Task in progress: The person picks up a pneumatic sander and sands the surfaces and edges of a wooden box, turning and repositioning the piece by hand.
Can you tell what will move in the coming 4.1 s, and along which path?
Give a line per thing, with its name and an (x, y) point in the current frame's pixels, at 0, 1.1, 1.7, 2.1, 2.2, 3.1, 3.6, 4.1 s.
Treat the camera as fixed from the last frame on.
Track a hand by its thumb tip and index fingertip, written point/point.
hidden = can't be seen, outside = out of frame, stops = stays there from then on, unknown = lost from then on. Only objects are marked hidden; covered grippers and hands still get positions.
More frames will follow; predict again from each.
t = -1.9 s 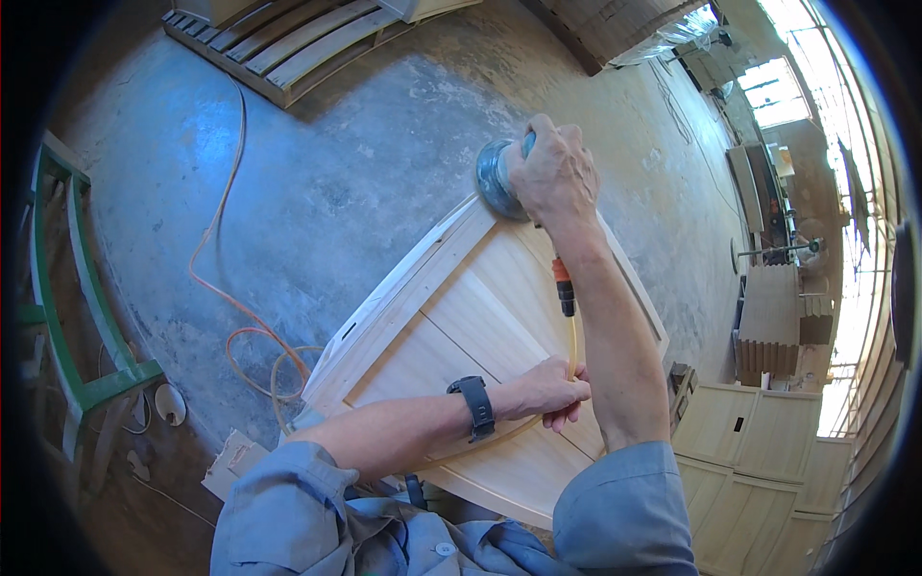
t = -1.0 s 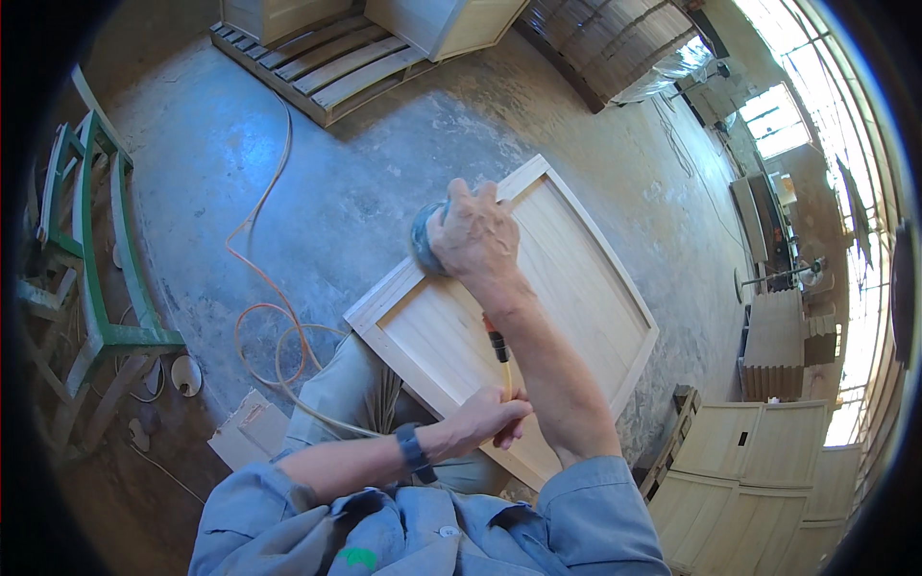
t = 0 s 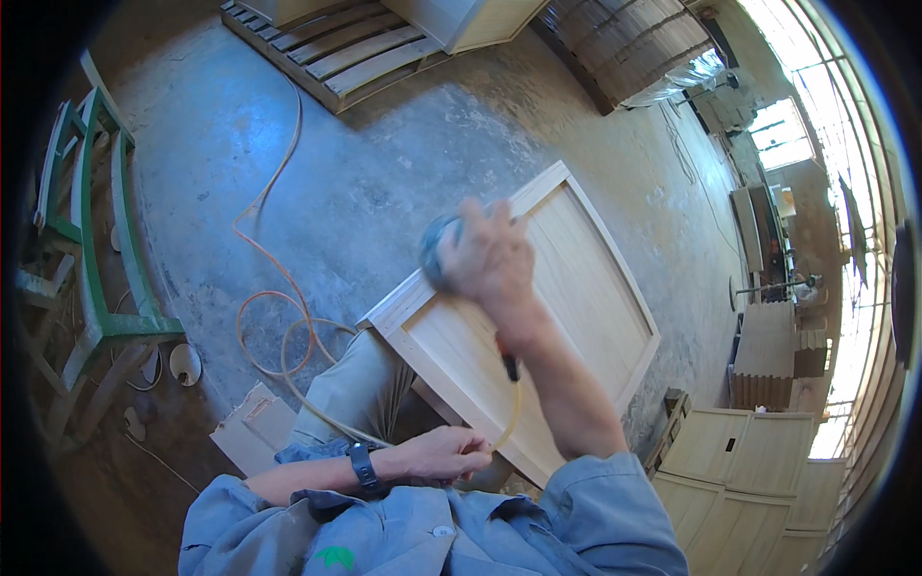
blue pneumatic orbital sander: (449, 252) (371, 298) (417, 274) (372, 308) (387, 305) (516, 195) (553, 172) (546, 175)
yellow and orange air hose: (498, 441) (482, 471) (477, 465) (470, 477) (470, 476) (476, 409) (466, 397) (459, 405)
left hand: (490, 460)/(480, 467) (471, 485)/(460, 482) (470, 485)/(461, 476) (463, 501)/(452, 495) (464, 501)/(452, 494) (471, 443)/(467, 426) (465, 423)/(462, 413) (459, 417)/(454, 424)
right hand: (452, 234)/(464, 220) (369, 285)/(378, 261) (417, 253)/(432, 233) (366, 298)/(377, 275) (386, 292)/(398, 271) (526, 171)/(537, 165) (568, 149)/(578, 147) (561, 152)/(568, 147)

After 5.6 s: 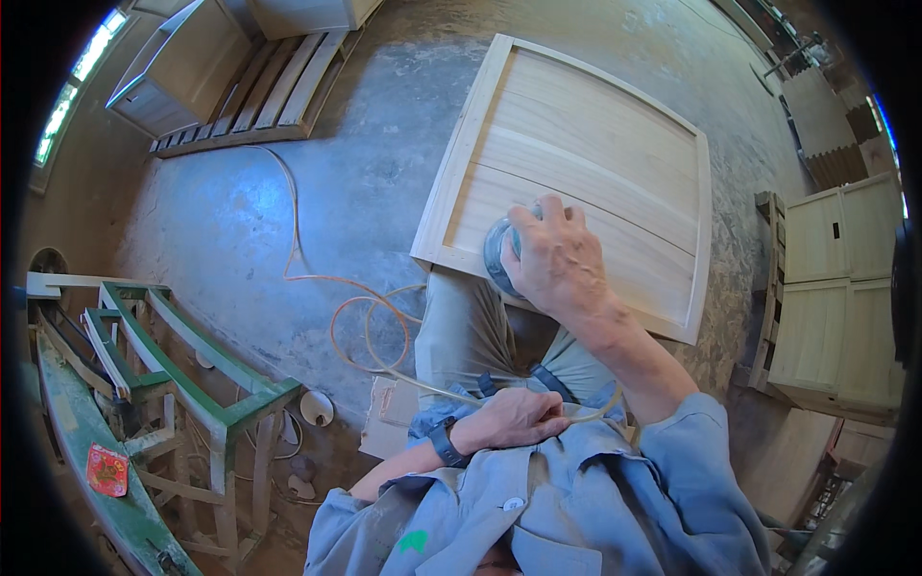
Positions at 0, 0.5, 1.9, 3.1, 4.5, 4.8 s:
blue pneumatic orbital sander: (511, 256) (433, 234) (646, 309) (688, 310) (693, 198) (703, 230)
yellow and orange air hose: (573, 419) (402, 360) (513, 389) (535, 388) (636, 377) (633, 397)
left hand: (565, 422)/(552, 414) (549, 426)/(550, 411) (584, 443)/(570, 428) (602, 437)/(591, 422) (627, 394)/(617, 381) (626, 408)/(616, 396)
right hand: (510, 244)/(514, 233) (392, 227)/(393, 229) (655, 299)/(666, 290) (695, 303)/(707, 296) (702, 178)/(709, 170) (711, 215)/(719, 205)

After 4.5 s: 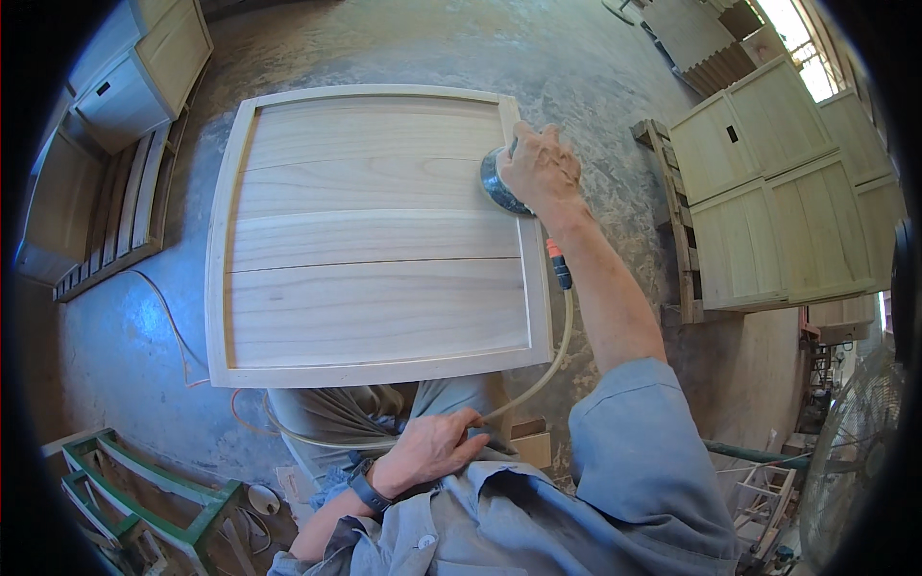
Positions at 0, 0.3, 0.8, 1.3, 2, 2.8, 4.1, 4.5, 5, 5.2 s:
blue pneumatic orbital sander: (509, 180) (529, 216) (540, 317) (531, 212) (511, 128) (513, 101) (291, 93) (246, 108) (214, 216) (235, 222)
yellow and orange air hose: (493, 415) (500, 434) (521, 475) (531, 421) (538, 349) (530, 316) (398, 328) (379, 330) (406, 347) (416, 356)
left hand: (484, 439)/(474, 423) (493, 451)/(482, 437) (503, 471)/(492, 457) (514, 441)/(499, 430) (528, 388)/(518, 366) (533, 344)/(525, 339) (410, 363)/(403, 348) (391, 356)/(391, 348) (407, 374)/(400, 367) (421, 384)/(409, 375)
right hand: (510, 154)/(523, 138) (534, 194)/(544, 177) (548, 305)/(560, 289) (532, 190)/(543, 177) (510, 101)/(522, 90) (511, 72)/(523, 65) (276, 71)/(289, 55) (230, 86)/(240, 71) (201, 193)/(201, 182) (231, 191)/(230, 179)

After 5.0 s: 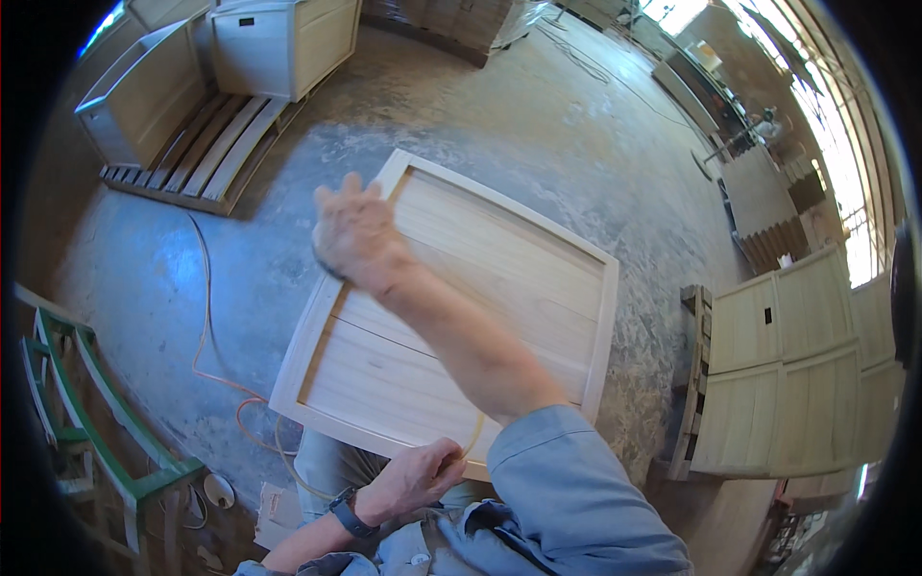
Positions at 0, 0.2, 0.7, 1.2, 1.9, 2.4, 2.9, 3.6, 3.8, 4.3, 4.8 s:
blue pneumatic orbital sander: (336, 249) (352, 265) (559, 270) (550, 257) (381, 268) (497, 344) (526, 373) (345, 384) (451, 404) (516, 409) (344, 378)
yellow and orange air hose: (470, 448) (473, 456) (505, 475) (498, 473) (461, 487) (480, 524) (489, 537) (451, 529) (462, 545) (366, 520) (445, 530)
left hand: (464, 469)/(456, 461) (469, 480)/(459, 469) (496, 499)/(491, 480) (485, 499)/(481, 481) (454, 514)/(443, 502) (466, 533)/(455, 521) (471, 540)/(459, 528) (450, 545)/(445, 528) (456, 549)/(450, 531) (452, 550)/(447, 532) (440, 542)/(437, 525)
right hand: (334, 220)/(336, 208) (362, 235)/(365, 221) (566, 245)/(577, 234) (552, 228)/(567, 222) (385, 235)/(386, 222) (504, 324)/(514, 305) (528, 355)/(541, 342) (342, 369)/(344, 345) (452, 398)/(461, 376) (520, 395)/(539, 377) (345, 362)/(344, 343)

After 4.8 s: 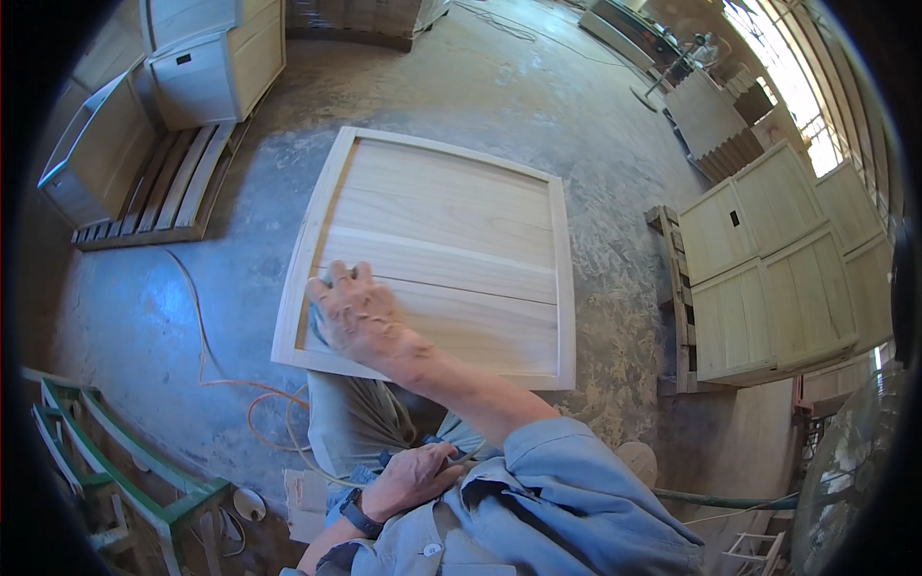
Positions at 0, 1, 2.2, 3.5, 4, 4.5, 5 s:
blue pneumatic orbital sander: (331, 320) (503, 192) (410, 287) (281, 368) (271, 341) (308, 358) (498, 380)
yellow and orange air hose: (461, 459) (469, 404) (471, 455) (445, 453) (444, 436) (452, 458) (458, 484)
left hand: (460, 472)/(452, 456) (472, 432)/(463, 411) (461, 465)/(450, 452) (443, 472)/(430, 461) (442, 462)/(433, 449) (447, 475)/(437, 460) (451, 484)/(443, 466)
right hand: (330, 305)/(326, 288) (510, 171)/(514, 154) (406, 275)/(411, 251) (276, 368)/(263, 345) (264, 330)/(258, 313) (309, 361)/(300, 342) (499, 372)/(509, 355)

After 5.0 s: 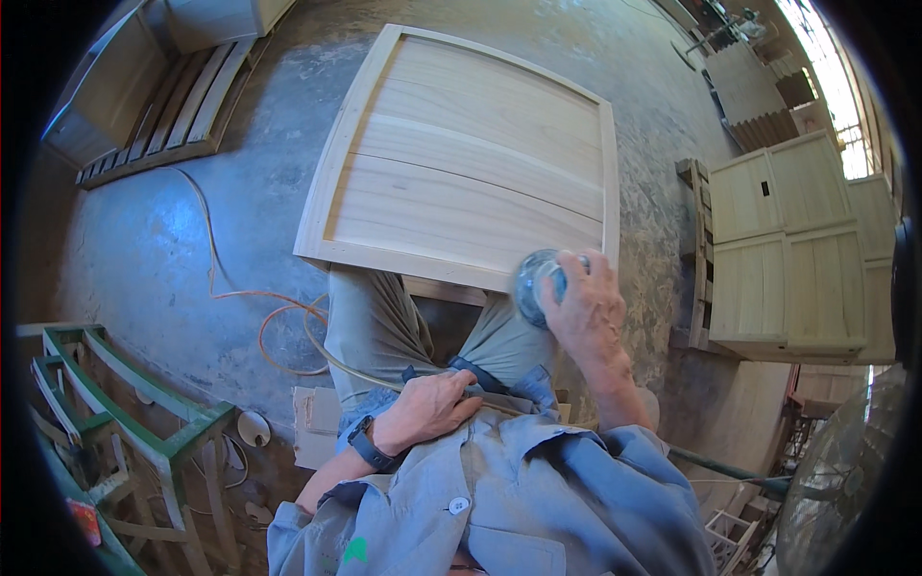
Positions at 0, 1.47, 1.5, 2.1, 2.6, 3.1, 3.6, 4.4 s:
blue pneumatic orbital sander: (543, 288) (603, 174) (604, 167) (596, 102) (453, 41) (382, 50) (296, 219) (444, 181)
yellow and orange air hose: (487, 403) (469, 337) (471, 330) (467, 345) (453, 332) (439, 313) (414, 340) (434, 324)
left hand: (480, 402)/(471, 382) (425, 330)/(423, 315) (408, 317)/(404, 301) (321, 230)/(300, 212) (328, 230)/(306, 212) (328, 229)/(306, 210) (270, 309)/(280, 300) (295, 305)/(313, 300)
right hand: (546, 279)/(557, 261) (604, 160)/(616, 149) (606, 153)/(618, 142) (598, 81)/(610, 74) (450, 21)/(459, 10) (373, 32)/(378, 19) (289, 215)/(280, 196) (443, 170)/(451, 148)

